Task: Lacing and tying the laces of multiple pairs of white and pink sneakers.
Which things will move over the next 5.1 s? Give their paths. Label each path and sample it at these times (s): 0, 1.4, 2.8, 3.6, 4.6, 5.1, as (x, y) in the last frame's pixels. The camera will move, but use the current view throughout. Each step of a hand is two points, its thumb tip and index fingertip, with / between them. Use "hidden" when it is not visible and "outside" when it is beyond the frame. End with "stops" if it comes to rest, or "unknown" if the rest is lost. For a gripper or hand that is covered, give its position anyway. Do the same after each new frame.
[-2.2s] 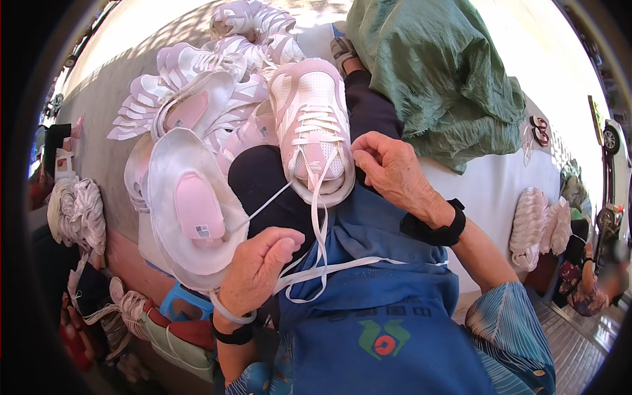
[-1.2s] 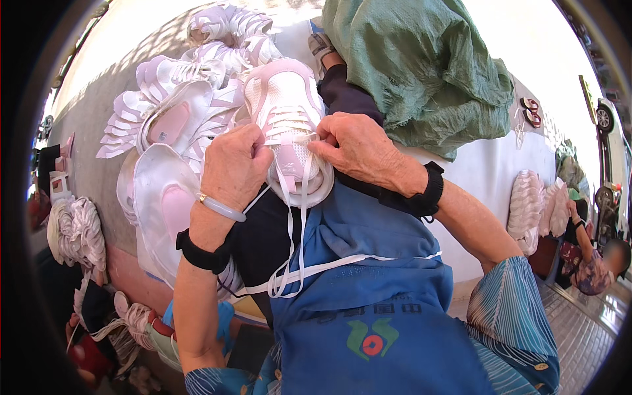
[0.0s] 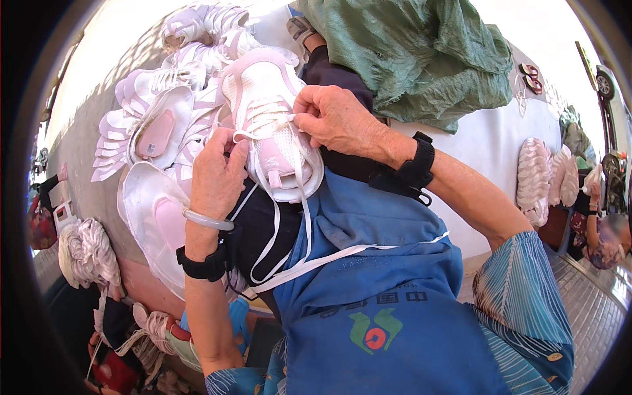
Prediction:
white shoelace: (269, 130) (269, 124) (263, 166) (269, 159) (272, 149) (253, 149)
left hand: (247, 145)/(245, 144) (232, 137)/(224, 125) (266, 217)/(288, 216) (332, 263)/(337, 259) (271, 236)/(283, 237) (169, 223)/(189, 227)
right hand: (299, 121)/(306, 124) (317, 158)/(302, 146) (288, 295)/(282, 288) (277, 176)/(274, 195) (294, 151)/(292, 176) (314, 145)/(307, 169)

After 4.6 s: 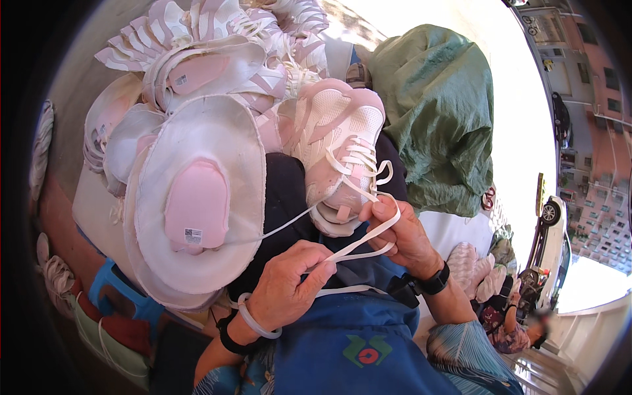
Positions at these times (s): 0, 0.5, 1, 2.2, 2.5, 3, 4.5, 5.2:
white shoelace: (363, 190) (363, 184) (359, 185) (351, 186) (352, 186) (372, 209) (352, 204) (354, 203)
left hand: (331, 263)/(328, 266) (239, 202)/(258, 221) (248, 191)/(263, 198) (270, 181)/(280, 185) (260, 184)/(275, 189) (364, 279)/(352, 294) (354, 277)/(350, 271) (344, 272)/(341, 259)
right hand: (379, 201)/(364, 219) (389, 203)/(373, 218) (394, 227)/(383, 234) (385, 227)/(376, 234) (387, 225)/(377, 232) (367, 266)/(363, 265) (367, 187)/(351, 196) (350, 220)/(337, 227)

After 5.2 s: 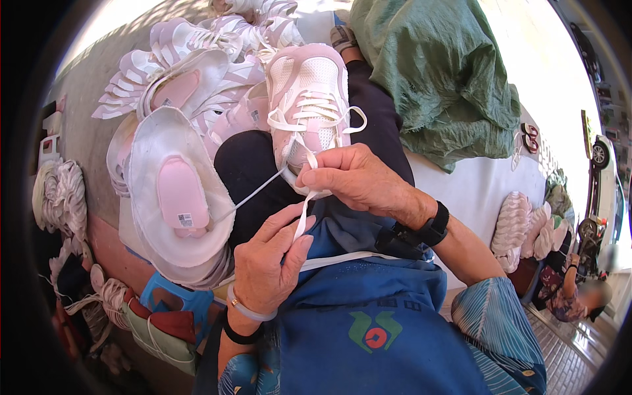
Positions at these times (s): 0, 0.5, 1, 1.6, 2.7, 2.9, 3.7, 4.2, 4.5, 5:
white shoelace: (309, 158) (316, 136) (322, 132) (318, 133) stops
left hand: (309, 234)/(307, 220) (207, 157)/(236, 161) (161, 143)/(190, 139) (248, 182)/(258, 168) (267, 145)/(266, 145) (267, 146)/(266, 146) (262, 135)/(263, 135) (272, 142)/(270, 137) (276, 145)/(267, 139) (278, 149)/(271, 142)
right hand: (306, 177)/(301, 187) (404, 143)/(408, 163) (391, 156)/(395, 168) (397, 163)/(398, 167) (371, 155)/(370, 145) (367, 153)/(365, 148) (360, 146)/(360, 146) (357, 146)/(357, 148) (356, 147)/(356, 148) (353, 160)/(370, 147)

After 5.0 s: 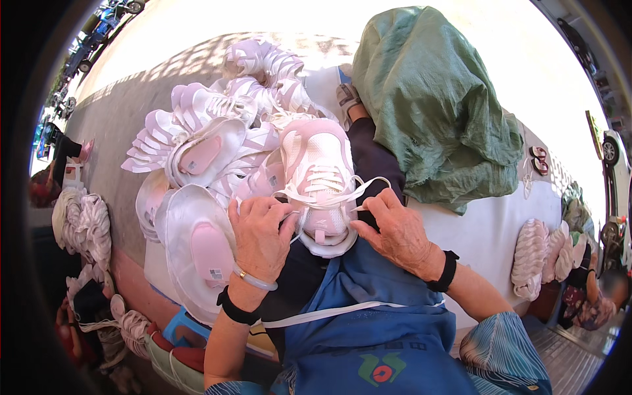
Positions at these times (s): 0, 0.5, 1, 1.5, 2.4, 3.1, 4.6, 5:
white and pink sneaker upper: (319, 186) (319, 186) (320, 185) (319, 183) (326, 190) (320, 183) (269, 220) (263, 244)
white shoelace: (324, 200) (323, 199) (324, 197) (324, 192) (328, 188) (320, 188) hidden (223, 228)
left hand: (293, 217)/(288, 212) (299, 222)/(292, 205) (292, 217)/(288, 206) (305, 218)/(307, 206) (321, 159)/(319, 158) (317, 236)/(312, 234) (264, 293)/(265, 271) (174, 311)/(170, 301)
right hand: (358, 224)/(373, 211) (353, 227)/(360, 218) (357, 224)/(359, 215) (349, 227)/(346, 213) (334, 152)/(330, 159) (368, 188)/(369, 181) (399, 237)/(395, 240) (289, 244)/(303, 207)

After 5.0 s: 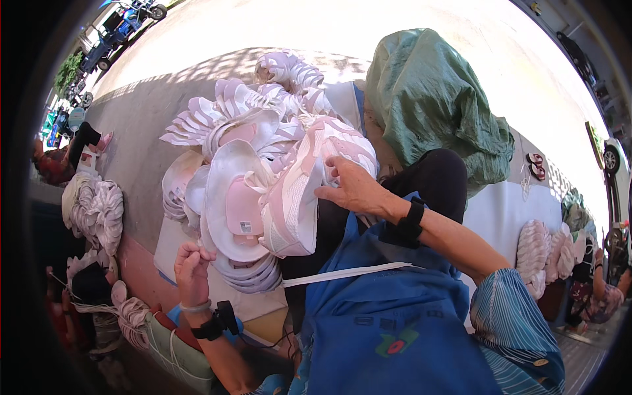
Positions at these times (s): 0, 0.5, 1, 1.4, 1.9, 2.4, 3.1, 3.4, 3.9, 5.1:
white and pink sneaker upper: (293, 202) (279, 204) (248, 194) (249, 198) (279, 158) stops
white and pink sneaker upper: (351, 148) (351, 148) (351, 148) (351, 148) (348, 154) (344, 155) (366, 153) (358, 156) (353, 158) (353, 158)
left hand: (197, 259)/(195, 249) (215, 226)/(218, 213) (195, 256)/(221, 238) (205, 246)/(214, 232) (325, 187)/(330, 174) (317, 142)/(303, 151) (357, 164)/(336, 154) (348, 154)/(322, 150) (331, 157)/(304, 152) (339, 200)/(336, 164)
right hand: (320, 194)/(330, 171) (270, 181)/(279, 185) (237, 245)/(227, 210) (246, 272)/(226, 247) (352, 168)/(357, 153) (353, 192)/(358, 172) (365, 202)/(372, 179) (359, 198)/(369, 167) (358, 189)/(366, 162) (364, 180)/(363, 164)

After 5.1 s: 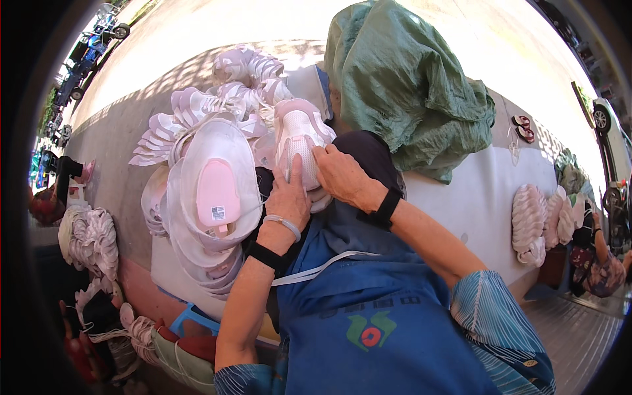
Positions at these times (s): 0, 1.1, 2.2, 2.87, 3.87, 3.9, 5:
white shoelace: (321, 267) (341, 258) (421, 43) hidden (297, 214) (293, 211) (292, 219)
left hand: (302, 194)/(290, 157) (332, 264)/(329, 258) (186, 229)/(187, 222) (240, 210)/(237, 197) (235, 265)/(242, 254) (245, 267)/(251, 257) (252, 269)/(248, 261)
right hand: (322, 169)/(320, 152) (361, 254)/(362, 248) (492, 36)/(489, 37) (257, 211)/(263, 209) (351, 220)/(347, 219) (362, 217)/(359, 215) (385, 230)/(384, 224)

